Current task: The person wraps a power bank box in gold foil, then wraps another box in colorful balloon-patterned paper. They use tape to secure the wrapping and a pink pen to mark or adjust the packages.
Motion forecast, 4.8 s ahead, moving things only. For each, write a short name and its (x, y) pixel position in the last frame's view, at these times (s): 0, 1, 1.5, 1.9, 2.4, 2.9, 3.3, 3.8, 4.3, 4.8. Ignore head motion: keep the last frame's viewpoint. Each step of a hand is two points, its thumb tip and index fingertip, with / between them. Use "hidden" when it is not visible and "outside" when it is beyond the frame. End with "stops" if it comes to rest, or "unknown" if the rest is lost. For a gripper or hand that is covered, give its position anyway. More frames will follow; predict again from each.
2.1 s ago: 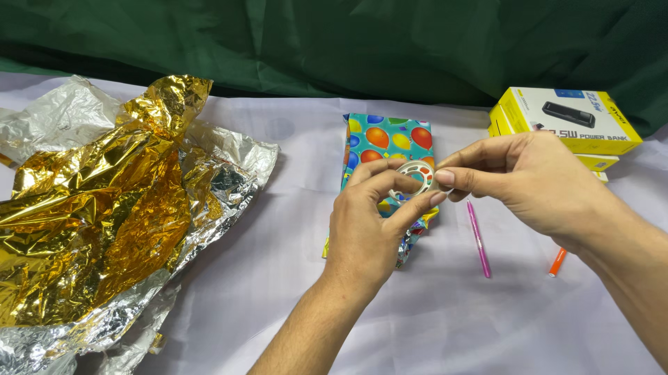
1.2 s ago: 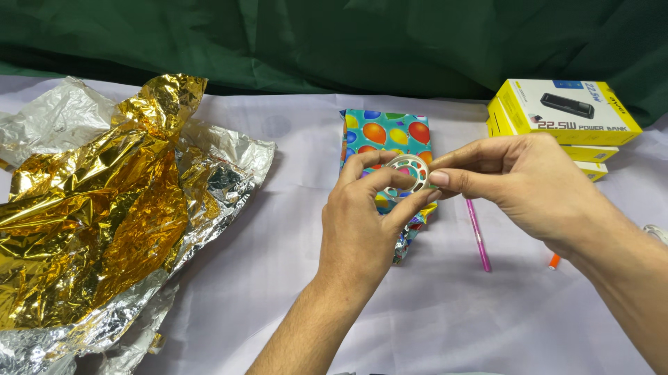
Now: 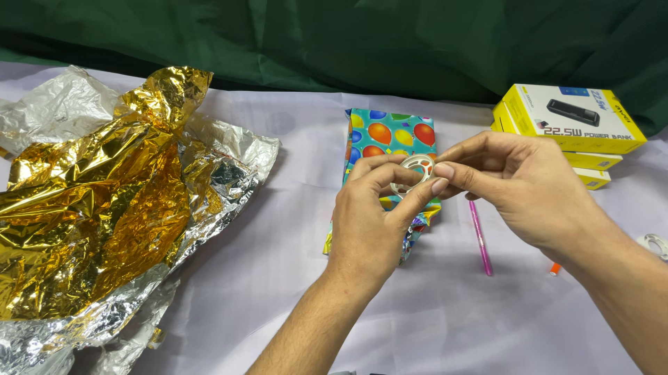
small white tape roll: (414, 173) (405, 184) (406, 190) (400, 196) (398, 206) (405, 206) (411, 205) (417, 205) (413, 200) (400, 199)
pink pen: (480, 237) (480, 237) (480, 237) (480, 237) (480, 237) (480, 237) (480, 237) (480, 237) (491, 177) (470, 183)
left hand: (439, 185)/(424, 189) (426, 191)/(396, 213) (431, 198)/(394, 221) (414, 206)/(390, 217) (418, 207)/(413, 184) (429, 211)/(429, 186) (436, 214)/(444, 199) (443, 204)/(433, 161) (440, 213)/(427, 157) (432, 212)/(414, 152)
right hand: (450, 168)/(440, 165) (438, 188)/(437, 184) (432, 189)/(429, 165) (457, 171)/(454, 167) (450, 169)/(444, 173) (450, 179)/(450, 171) (449, 180)/(448, 173) (471, 228)/(487, 218) (495, 181)/(478, 188) (466, 175)/(452, 174)

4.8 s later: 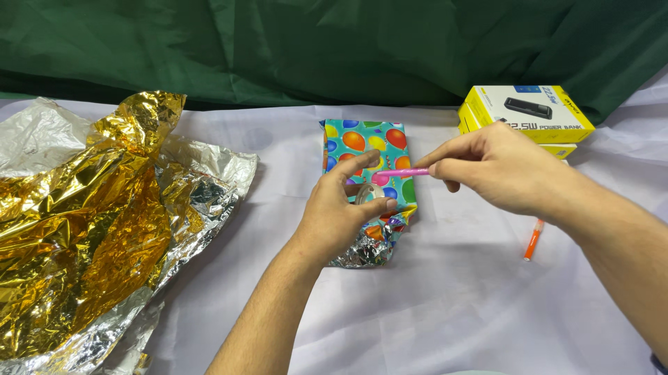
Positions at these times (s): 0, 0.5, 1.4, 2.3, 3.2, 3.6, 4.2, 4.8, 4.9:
small white tape roll: (369, 197) (396, 197) (386, 204) (323, 205) (270, 232) (276, 238) stops
pink pen: (420, 172) (418, 181) (402, 149) (396, 178) (390, 207) (391, 210) (428, 213) (394, 223) (395, 222)
left hand: (400, 206)/(378, 153) (419, 206)/(407, 149) (410, 220)/(384, 146) (326, 218)/(337, 198) (322, 241)/(326, 222) (334, 249)/(352, 228) (340, 251)/(351, 233) (347, 251)/(354, 241) (349, 249)/(359, 238)
right hand: (426, 168)/(415, 169) (413, 183)/(408, 178) (397, 163)/(412, 174) (383, 208)/(379, 197) (386, 239)/(401, 176) (387, 235)/(407, 182) (422, 230)/(441, 200) (405, 242)/(402, 197) (408, 240)/(402, 200)

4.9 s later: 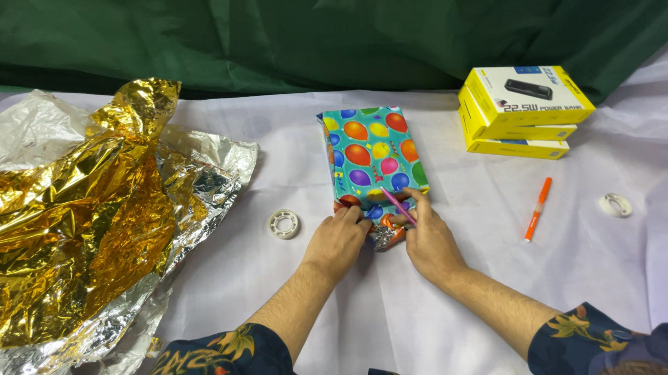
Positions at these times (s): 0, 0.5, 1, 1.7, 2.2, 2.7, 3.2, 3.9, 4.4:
box wrapped in balloon paper: (374, 154) (374, 157) (376, 159) (379, 158) (385, 159) (376, 151) (377, 150) (379, 155) (395, 149)
pink pen: (403, 210) (401, 216) (395, 212) (403, 216) (410, 200) (422, 176) (410, 181) (404, 186) (420, 160)
left hand: (356, 236)/(366, 226) (352, 217)/(353, 206) (371, 238)/(367, 225) (360, 225)/(365, 221) (355, 230)/(364, 221) (350, 204)/(362, 195) (351, 205)/(364, 195) (346, 201)/(358, 189) (370, 177)/(366, 168)
right hand: (415, 227)/(409, 187) (383, 244)/(410, 173) (397, 220)/(408, 172) (400, 231)/(412, 178) (406, 210)/(419, 163) (406, 198)/(426, 144) (401, 212)/(413, 153) (393, 199)/(413, 143) (403, 175)/(429, 114)

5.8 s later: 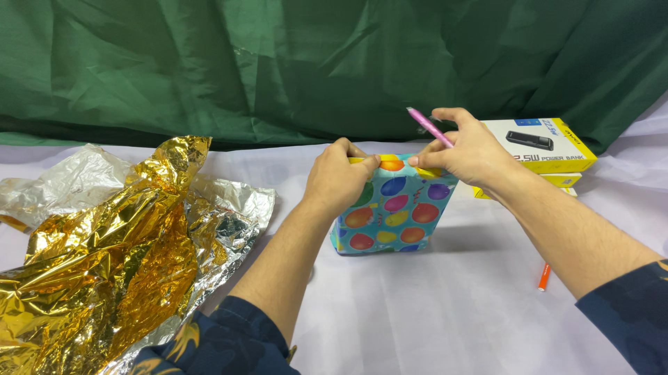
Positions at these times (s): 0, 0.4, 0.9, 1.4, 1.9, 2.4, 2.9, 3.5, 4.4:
pink pen: (436, 132) (441, 136) (426, 106) (411, 122) (412, 129) (416, 126) (407, 138) (409, 143) (470, 235)
left hand: (374, 160)/(361, 164) (379, 168)/(396, 167) (374, 160)/(384, 160) (378, 162)/(381, 161) (370, 167)/(393, 167) (373, 166)/(393, 169) (371, 170)/(391, 172) (389, 204)/(389, 176) (346, 221)/(364, 183)
right hand: (413, 166)/(438, 116) (416, 168)/(433, 127) (412, 131)/(411, 133) (397, 161)/(406, 155) (395, 157)/(399, 157) (399, 156)/(407, 154) (397, 159)/(408, 166) (395, 164)/(406, 167) (417, 188)/(426, 210)

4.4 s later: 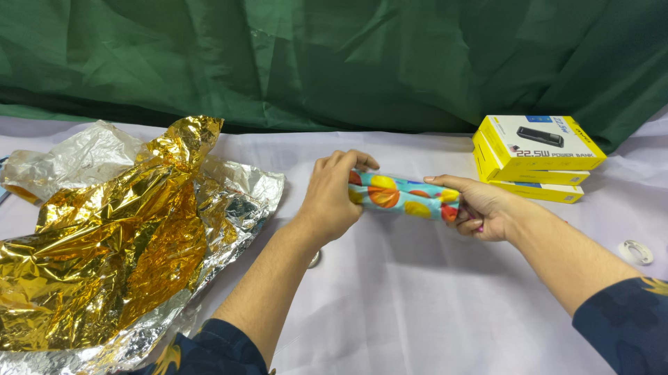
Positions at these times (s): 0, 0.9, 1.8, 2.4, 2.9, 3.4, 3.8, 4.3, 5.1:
box wrapped in balloon paper: (405, 196) (376, 202) (391, 202) (392, 205) (385, 206) (384, 169) (382, 169) (377, 162) (385, 167)
pink pen: (478, 228) (469, 199) (484, 193) (488, 205) (467, 203) (457, 161) (453, 156) (552, 139) (627, 150)
yellow and white power bank box: (539, 142) (539, 142) (539, 142) (539, 142) (539, 142) (539, 142) (539, 142) (539, 142) (552, 127)
left hand: (354, 209)/(374, 171) (376, 259)/(374, 224) (368, 187)/(336, 192) (354, 208)/(335, 190) (353, 220)/(333, 188) (354, 174)/(336, 147) (352, 171)/(336, 144) (444, 151)/(437, 135) (531, 136)/(502, 153)
right hand: (427, 178)/(434, 201) (438, 204)/(454, 212) (453, 204)/(468, 195) (442, 206)/(466, 211) (437, 215)/(457, 210) (430, 172)/(448, 167) (427, 170)/(443, 165) (517, 143)/(536, 152) (590, 140)/(592, 149)

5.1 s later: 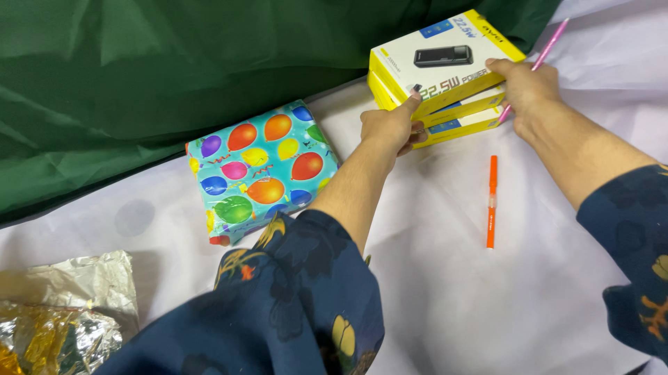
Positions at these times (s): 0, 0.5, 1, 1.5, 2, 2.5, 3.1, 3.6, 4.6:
small white tape roll: (208, 341) (208, 341) (207, 311) (205, 283) (202, 251) (199, 224) stops
pink pen: (536, 65) (504, 97) (393, 225) (341, 236) (330, 239) (335, 239) (344, 241) (350, 240) outside
yellow and white power bank box: (445, 60) (413, 108) (360, 273) (324, 302) (319, 316) (321, 310) (328, 313) (331, 316) (288, 344)
crumpled gold and silver foil sheet: (42, 339) (42, 339) (42, 339) (42, 339) (42, 339) (42, 339) outside outside outside
left hand: (419, 91)/(398, 116) (404, 184)/(395, 195) (238, 361)/(215, 323) (191, 314)/(171, 290) (180, 254)/(180, 237) (84, 354)/(43, 301) outside outside outside
right hand: (492, 63)/(497, 72) (459, 89)/(456, 89) (366, 231)/(362, 243) (320, 273)/(330, 259) (313, 284)/(321, 266) (318, 278)/(326, 264) (329, 277)/(339, 261) (333, 277)/(338, 266) outside

